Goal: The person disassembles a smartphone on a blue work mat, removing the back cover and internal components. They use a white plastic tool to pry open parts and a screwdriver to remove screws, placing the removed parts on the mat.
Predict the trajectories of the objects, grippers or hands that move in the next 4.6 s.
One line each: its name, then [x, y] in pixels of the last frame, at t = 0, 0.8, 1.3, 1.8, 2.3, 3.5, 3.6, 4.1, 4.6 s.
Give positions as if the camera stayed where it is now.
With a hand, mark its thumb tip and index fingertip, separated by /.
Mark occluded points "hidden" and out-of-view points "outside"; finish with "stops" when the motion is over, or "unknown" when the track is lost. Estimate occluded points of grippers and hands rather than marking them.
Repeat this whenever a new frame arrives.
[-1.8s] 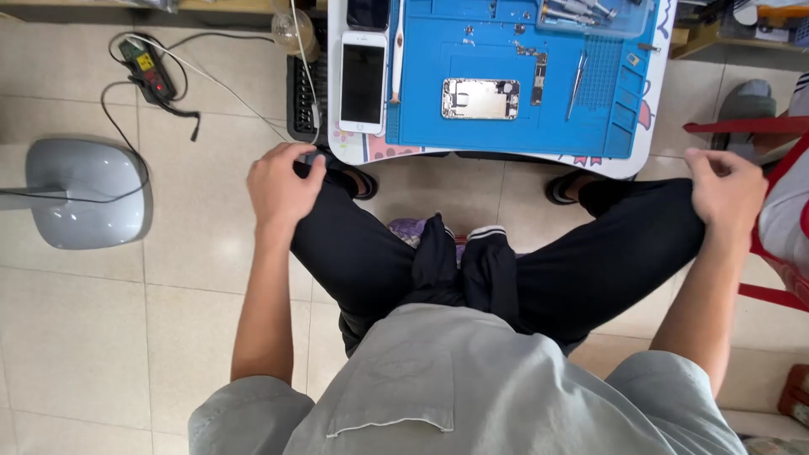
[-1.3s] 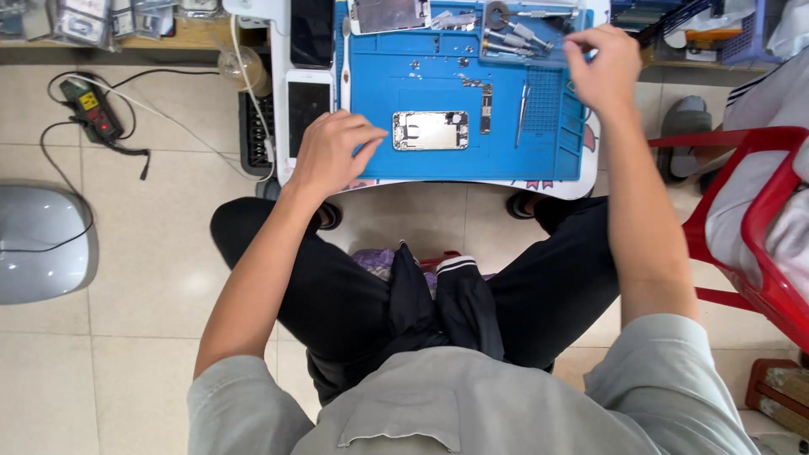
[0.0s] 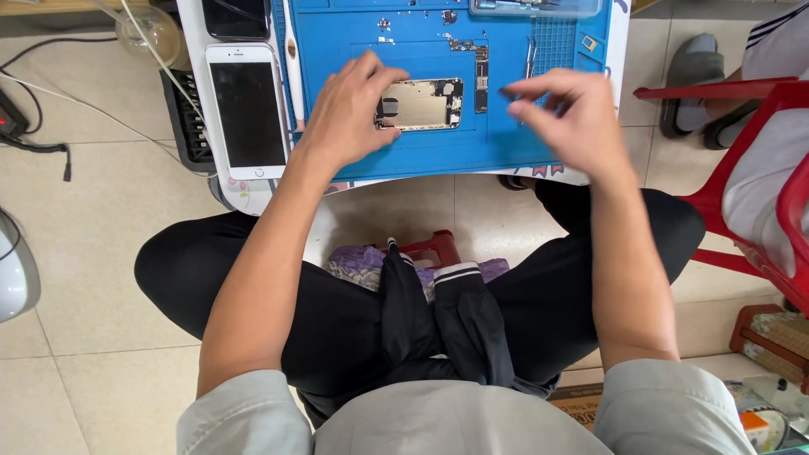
open smartphone rear housing: [418, 105] [413, 100] [414, 101] [412, 101] [412, 100] [407, 100] stops
small dark scraper blade: [508, 92] [433, 121] [424, 121] [426, 121] [423, 121] [399, 122] [402, 122] [394, 120] [387, 122]
left hand: [397, 131]/[403, 75] [395, 119]/[396, 68] [396, 120]/[396, 77] [393, 117]/[396, 79] [392, 118]/[396, 80] [373, 124]/[388, 80] [364, 122]/[387, 80] [365, 126]/[374, 73] [358, 124]/[370, 78]
right hand: [510, 104]/[505, 91] [442, 124]/[437, 121] [436, 122]/[433, 123] [439, 121]/[436, 125] [440, 119]/[433, 117] [420, 119]/[416, 122] [421, 118]/[415, 120] [412, 120]/[409, 120] [405, 120]/[400, 125]

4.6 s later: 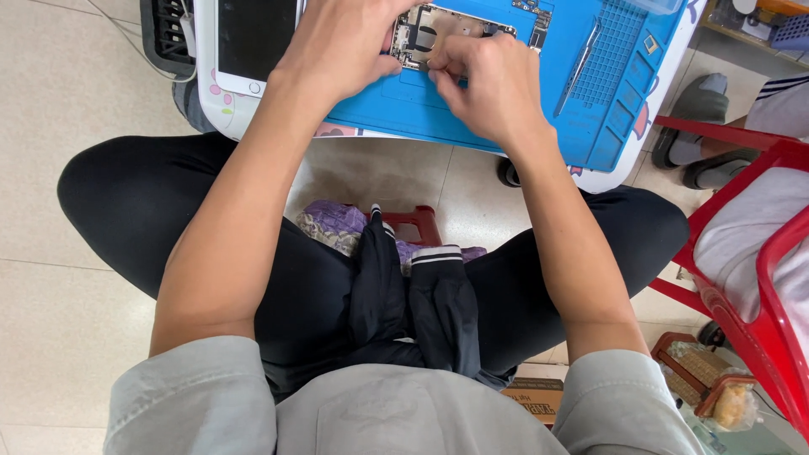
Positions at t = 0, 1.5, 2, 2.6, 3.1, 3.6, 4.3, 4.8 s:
small dark scraper blade: [425, 66] [402, 61] [412, 62] [407, 63] [407, 63] [394, 57] [392, 57] [487, 2]
left hand: [388, 59]/[421, 3] [372, 51]/outside [374, 51]/[420, 5] [376, 35]/[415, 3] [376, 42]/[409, 8] [367, 47]/[391, 31] [374, 49]/[377, 46] [394, 79]/[405, 25]
right hand: [446, 69]/[439, 73] [419, 65]/[414, 67] [430, 66]/[426, 66] [425, 66]/[420, 68] [427, 69]/[425, 70] [411, 63]/[411, 67] [408, 62]/[408, 65] [495, 12]/[496, 11]

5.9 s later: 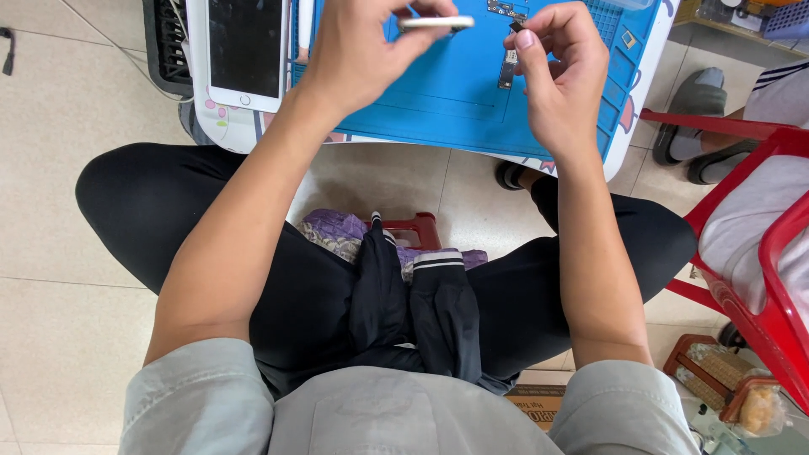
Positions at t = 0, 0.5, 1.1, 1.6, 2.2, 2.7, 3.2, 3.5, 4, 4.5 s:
open smartphone rear housing: [432, 24] [418, 62] [407, 88] [404, 89] [411, 97] stops
small dark scraper blade: [517, 27] [505, 39] [466, 79] [462, 84] [470, 77] [448, 57] stops
left hand: [448, 25]/[449, 17] [417, 55]/outside [422, 65]/[415, 19] [420, 59]/[401, 26] [425, 69]/[408, 32] stops
right hand: [526, 30]/[527, 32] [514, 44]/[514, 43] [477, 78]/[474, 78] [475, 87]/[469, 87] [483, 79]/[478, 78] [458, 62]/[454, 61] stops

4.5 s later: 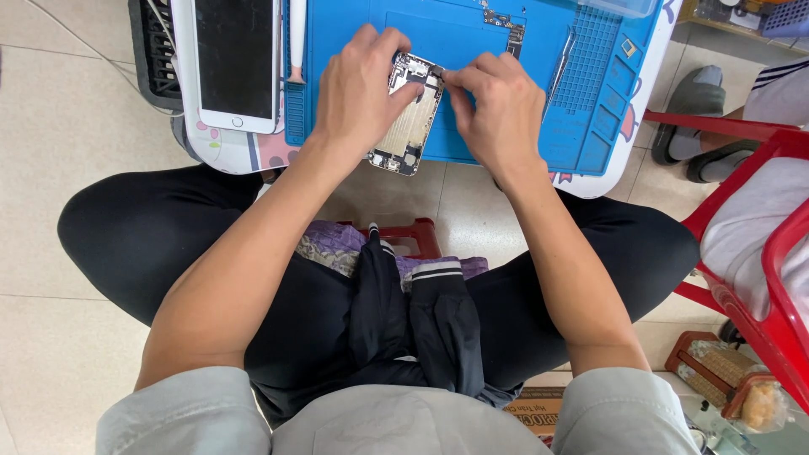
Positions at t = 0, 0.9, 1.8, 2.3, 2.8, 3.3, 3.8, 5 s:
open smartphone rear housing: [406, 112] [405, 113] [404, 113] [402, 114] [400, 114] [401, 114] [406, 115] [415, 93]
small dark scraper blade: [440, 73] [437, 71] [425, 66] [409, 61] [412, 63] [408, 61] [444, 43] [458, 103]
left hand: [421, 85]/[404, 50] [421, 86]/[404, 50] [420, 85]/[402, 39] [419, 86]/[401, 41] [419, 87]/[400, 40] [419, 86]/[400, 39] [413, 88]/[401, 40] [408, 134]/[409, 62]
right hand: [452, 78]/[448, 77] [451, 72]/[448, 76] [442, 70]/[435, 73] [426, 67]/[421, 73] [430, 70]/[426, 73] [425, 64]/[422, 72] [456, 52]/[452, 52] [471, 103]/[464, 99]

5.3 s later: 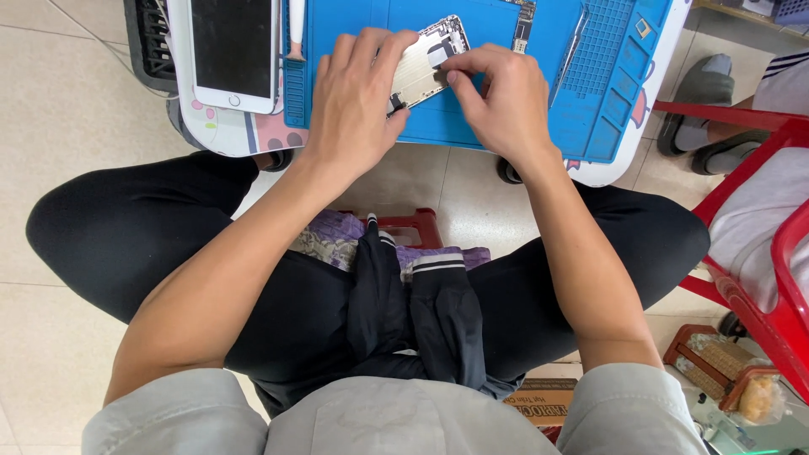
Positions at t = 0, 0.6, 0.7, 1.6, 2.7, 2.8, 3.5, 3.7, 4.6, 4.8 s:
open smartphone rear housing: [413, 68] [408, 72] [408, 72] [423, 62] [439, 63] [438, 63] [438, 62] [438, 61] [429, 59] [429, 59]
small dark scraper blade: [441, 76] [410, 84] [402, 85] [461, 96] [445, 91] [443, 90] [429, 88] [429, 86] [416, 86] [403, 88]
left hand: [404, 109]/[412, 39] [403, 112]/[393, 38] [398, 113]/[392, 43] [397, 99]/[408, 26] [407, 91]/[431, 24] [405, 91]/[431, 25] [407, 90]/[428, 24] [404, 89]/[430, 20] [404, 73]/[413, 20] [403, 73]/[412, 21]
right hand: [454, 71]/[443, 73] [428, 81]/[421, 70] [421, 83]/[415, 75] [472, 93]/[466, 89] [456, 90]/[452, 92] [454, 90]/[451, 91] [446, 87]/[440, 88] [446, 84]/[439, 87] [434, 87]/[426, 85] [424, 86]/[412, 89]

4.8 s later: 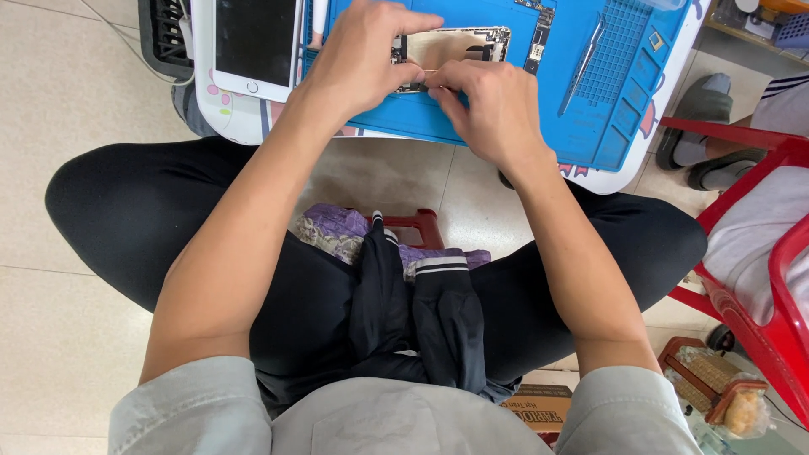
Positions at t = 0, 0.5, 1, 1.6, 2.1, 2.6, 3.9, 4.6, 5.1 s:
small dark scraper blade: [423, 86] [415, 87] [412, 88] [408, 88] [407, 89] [404, 89] stops
left hand: [422, 71]/[436, 21] [421, 66]/[436, 20] [398, 58]/[415, 16] [403, 62]/[416, 24] [401, 63]/[415, 24] [402, 65]/[413, 27] [406, 65]/[413, 31] stops
right hand: [444, 85]/[432, 88] [437, 84]/[427, 93] [426, 89]/[424, 92] [420, 88]/[418, 91] [418, 87]/[418, 91] [418, 88]/[416, 90] [412, 91]/[412, 92] [416, 92]/[415, 95] [417, 91]/[416, 100]

